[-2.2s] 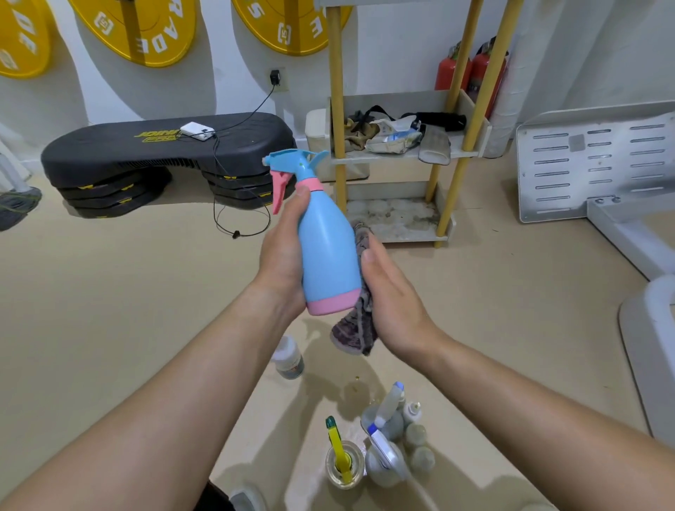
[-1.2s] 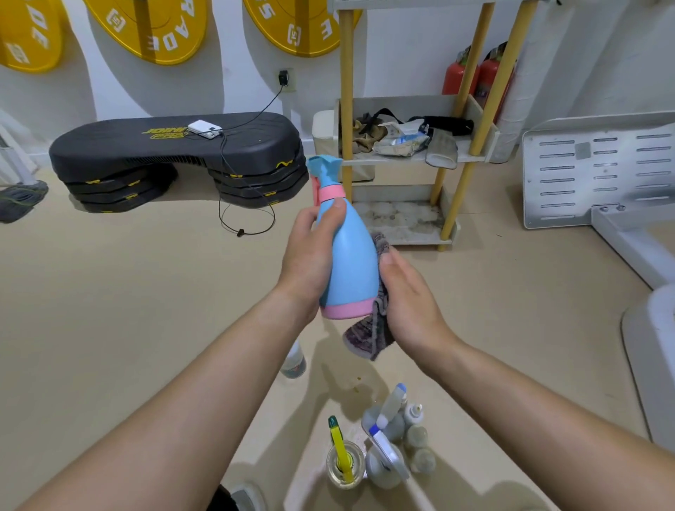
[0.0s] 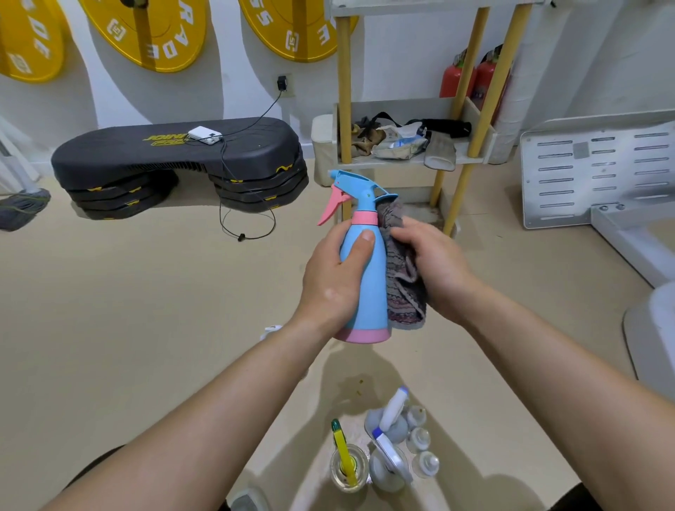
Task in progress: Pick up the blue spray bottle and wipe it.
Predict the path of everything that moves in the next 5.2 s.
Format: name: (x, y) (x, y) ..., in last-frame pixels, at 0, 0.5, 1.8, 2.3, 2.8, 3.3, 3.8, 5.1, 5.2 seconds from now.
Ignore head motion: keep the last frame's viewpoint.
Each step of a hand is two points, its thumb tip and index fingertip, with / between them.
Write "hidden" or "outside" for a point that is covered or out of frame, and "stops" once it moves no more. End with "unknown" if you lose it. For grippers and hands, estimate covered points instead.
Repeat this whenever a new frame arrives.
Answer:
blue spray bottle with pink trigger: (367, 266) (356, 264) (360, 261) (357, 258) (357, 247) (345, 246) (358, 257) (311, 228) (313, 229)
striped gray cloth: (403, 269) (371, 215) (379, 203) (384, 263) (388, 282) (381, 309) (389, 302) (351, 281) (356, 285)
left hand: (369, 232)/(373, 231) (333, 211)/(355, 204) (347, 212)/(357, 219) (363, 223)/(357, 225) (344, 213)/(358, 225) (352, 208)/(351, 224) (374, 221)/(371, 240) (287, 214)/(296, 228) (290, 206)/(292, 219)
right hand: (388, 229)/(367, 230) (363, 252)/(345, 210) (379, 242)/(365, 219) (378, 233)/(366, 208) (378, 225)/(370, 205) (376, 242)/(353, 259) (377, 228)/(359, 219) (363, 217)/(369, 205) (371, 211)/(350, 228)

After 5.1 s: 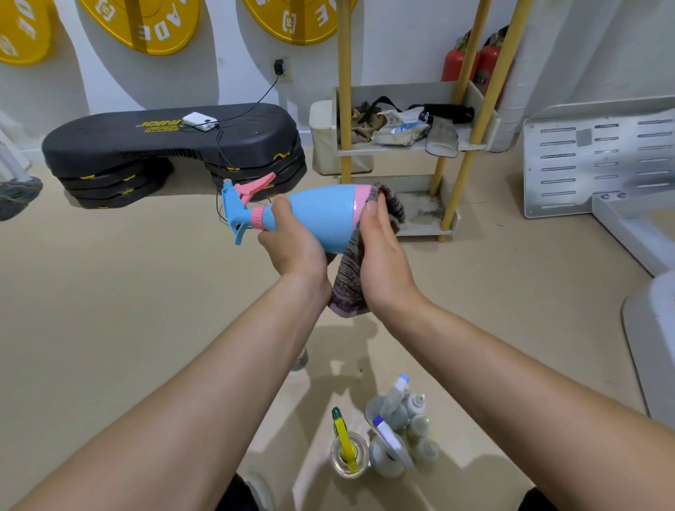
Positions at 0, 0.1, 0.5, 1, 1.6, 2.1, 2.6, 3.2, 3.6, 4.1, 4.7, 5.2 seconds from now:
blue spray bottle with pink trigger: (311, 214) (315, 214) (343, 221) (342, 216) (364, 273) (360, 296) (363, 297) (359, 336) (373, 313) (294, 346) (209, 396) (230, 370)
striped gray cloth: (353, 269) (358, 273) (396, 302) (396, 293) (440, 223) (424, 266) (435, 287) (415, 301) (427, 333) (405, 296) (267, 419) (269, 413)
left hand: (286, 199)/(296, 214) (290, 191)/(292, 205) (329, 191)/(317, 195) (344, 186)/(325, 187) (388, 255)/(382, 250) (391, 278)/(385, 271) (394, 277)/(392, 272) (393, 308)/(385, 313) (378, 315)/(356, 298) (321, 312)/(304, 302) (226, 366)/(202, 372) (251, 358)/(232, 364)
right hand: (367, 202)/(372, 190) (374, 196)/(352, 214) (380, 231)/(381, 256) (398, 222)/(385, 251) (448, 169)/(419, 185) (403, 235)/(386, 227) (400, 215)/(417, 234) (392, 238)/(401, 269) (387, 245)/(409, 282) (401, 232)/(402, 262) (255, 381)/(248, 374) (270, 385)/(257, 381)

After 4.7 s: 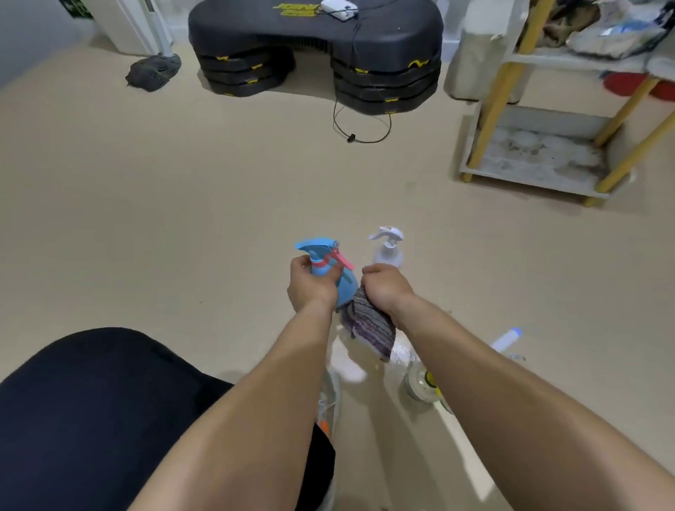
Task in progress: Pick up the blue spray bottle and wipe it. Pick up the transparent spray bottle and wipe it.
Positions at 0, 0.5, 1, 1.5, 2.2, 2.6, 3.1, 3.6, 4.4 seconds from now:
blue spray bottle with pink trigger: (335, 276) (339, 262) (365, 280) stops
striped gray cloth: (369, 319) (359, 318) (368, 326) (481, 295) (521, 330) (532, 316) (602, 181) (581, 126) (647, 47)
transparent spray bottle with yellow-green head: (422, 384) (422, 384) (422, 384) (422, 384) (415, 374) (412, 312) (484, 180) (498, 203) (526, 241)
left hand: (339, 260)/(317, 259) (351, 265)/(332, 264) (340, 280)/(314, 282) (410, 349)/(415, 339) (423, 364)/(416, 371) (423, 276)/(421, 281) (510, 27)/(507, 73) (543, 57)/(526, 103) (579, 133)/(593, 129)
right hand: (367, 282)/(357, 274) (365, 294)/(353, 287) (372, 290)/(368, 291) (500, 256)/(484, 257) (536, 293)/(519, 291) (547, 278)/(529, 277) (635, 184)/(620, 113) (556, 186)/(565, 105) (624, 119)/(595, 74)

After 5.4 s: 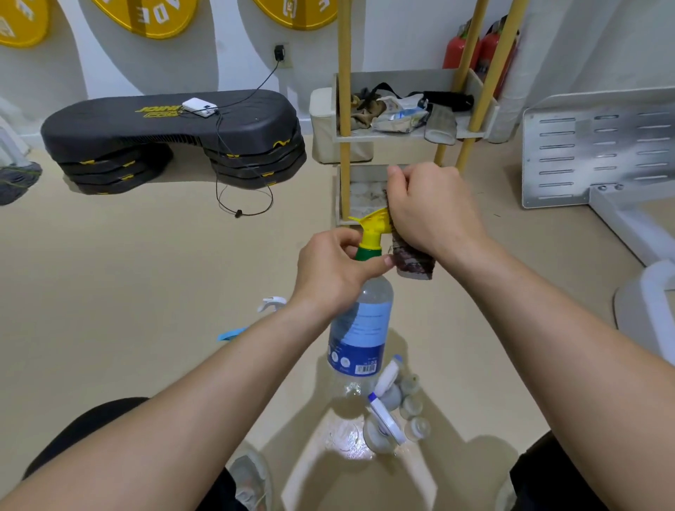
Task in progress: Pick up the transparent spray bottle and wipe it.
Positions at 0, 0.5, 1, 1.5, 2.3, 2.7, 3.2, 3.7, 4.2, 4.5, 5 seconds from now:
striped gray cloth: (411, 255) (432, 209) (364, 227) (332, 232) (359, 260) (330, 279) (328, 237) (354, 268) (348, 239) (340, 216) (347, 218)
transparent spray bottle with yellow-green head: (362, 306) (344, 240) (318, 227) (313, 241) (335, 250) (309, 239) (307, 233) (316, 241) (335, 195) (317, 196) (331, 207)
left hand: (399, 255)/(373, 249) (338, 189)/(338, 174) (273, 157)/(298, 152) (292, 177)/(312, 182) (315, 171)/(337, 180) (285, 162)/(305, 169) (302, 170)/(321, 173) (280, 159)/(309, 165) (309, 195)/(343, 201) (318, 171)/(358, 174) (324, 190)/(360, 201)
right hand: (393, 161)/(403, 202) (454, 153)/(435, 164) (362, 188)/(349, 164) (320, 247)/(319, 190) (359, 195)/(335, 198) (320, 263)/(329, 223) (322, 237)/(329, 189) (312, 267)/(316, 242) (329, 207)/(367, 170) (323, 201)/(333, 143) (334, 209)/(342, 167)

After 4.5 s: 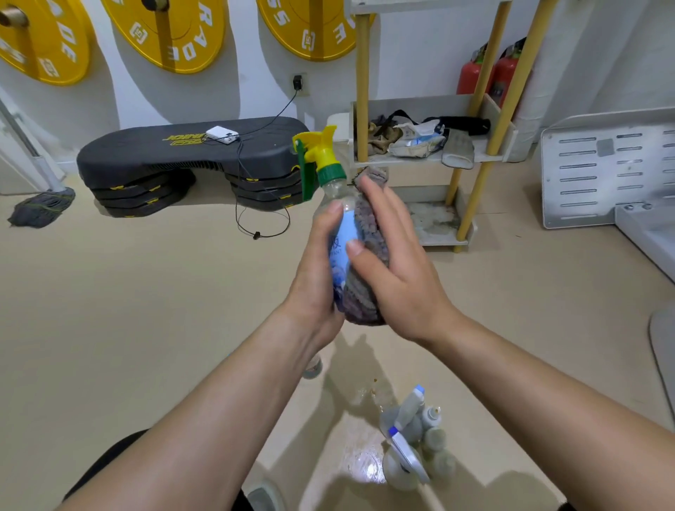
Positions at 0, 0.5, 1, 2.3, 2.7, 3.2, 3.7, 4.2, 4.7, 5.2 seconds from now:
striped gray cloth: (365, 253) (372, 255) (360, 274) (348, 286) (365, 295) (371, 305) (366, 314) (350, 316) (339, 349) (318, 422)
transparent spray bottle with yellow-green head: (341, 232) (354, 241) (335, 240) (309, 245) (329, 235) (345, 231) (340, 240) (329, 243) (300, 265) (263, 381)
left hand: (342, 208)/(381, 209) (347, 225)/(382, 234) (322, 204)/(373, 224) (294, 213)/(334, 237) (313, 203)/(339, 228) (349, 215)/(343, 217) (343, 221)/(334, 226) (325, 220)/(325, 233) (323, 255)/(298, 258) (293, 379)/(254, 377)
right hand: (348, 239)/(357, 181) (359, 247)/(366, 203) (347, 266)/(361, 207) (335, 301)/(343, 245) (386, 243)/(360, 260) (392, 257)/(364, 276) (381, 254)/(361, 280) (374, 253)/(353, 282) (354, 295)/(342, 315) (314, 386)/(309, 398)

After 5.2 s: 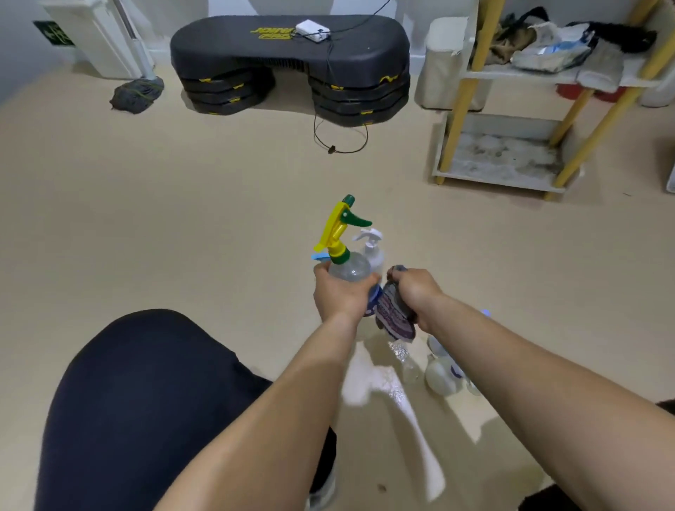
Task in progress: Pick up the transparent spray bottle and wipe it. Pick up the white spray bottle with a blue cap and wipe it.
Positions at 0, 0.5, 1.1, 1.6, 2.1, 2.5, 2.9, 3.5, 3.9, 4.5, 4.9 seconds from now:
striped gray cloth: (393, 311) (371, 326) (369, 327) (479, 300) (532, 383) (520, 377) (520, 328) (566, 162) (514, 150) (536, 156) (553, 171)
transparent spray bottle with yellow-green head: (350, 266) (340, 293) (335, 293) (349, 305) stops
white spray bottle with blue cap: (444, 372) (444, 372) (444, 372) (444, 372) (461, 375) (430, 374) (432, 314) (499, 162) (493, 178) (517, 146) (532, 140)
left hand: (376, 270)/(339, 263) (362, 300)/(338, 294) (353, 306)/(312, 304) (434, 341)/(428, 352) (479, 372)/(450, 362) (424, 353)/(423, 348) (421, 265)/(422, 269) (502, 58)/(494, 86) (492, 77)/(493, 99) (508, 73)/(513, 92) (530, 29)/(531, 70)
right hand: (393, 281)/(389, 289) (364, 301)/(362, 314) (373, 301)/(365, 311) (501, 269)/(493, 276) (543, 348)/(541, 362) (530, 342)/(526, 356) (540, 289)/(531, 301) (638, 95)/(579, 107) (519, 148)/(506, 116) (519, 162)/(544, 110) (501, 192)/(553, 112)

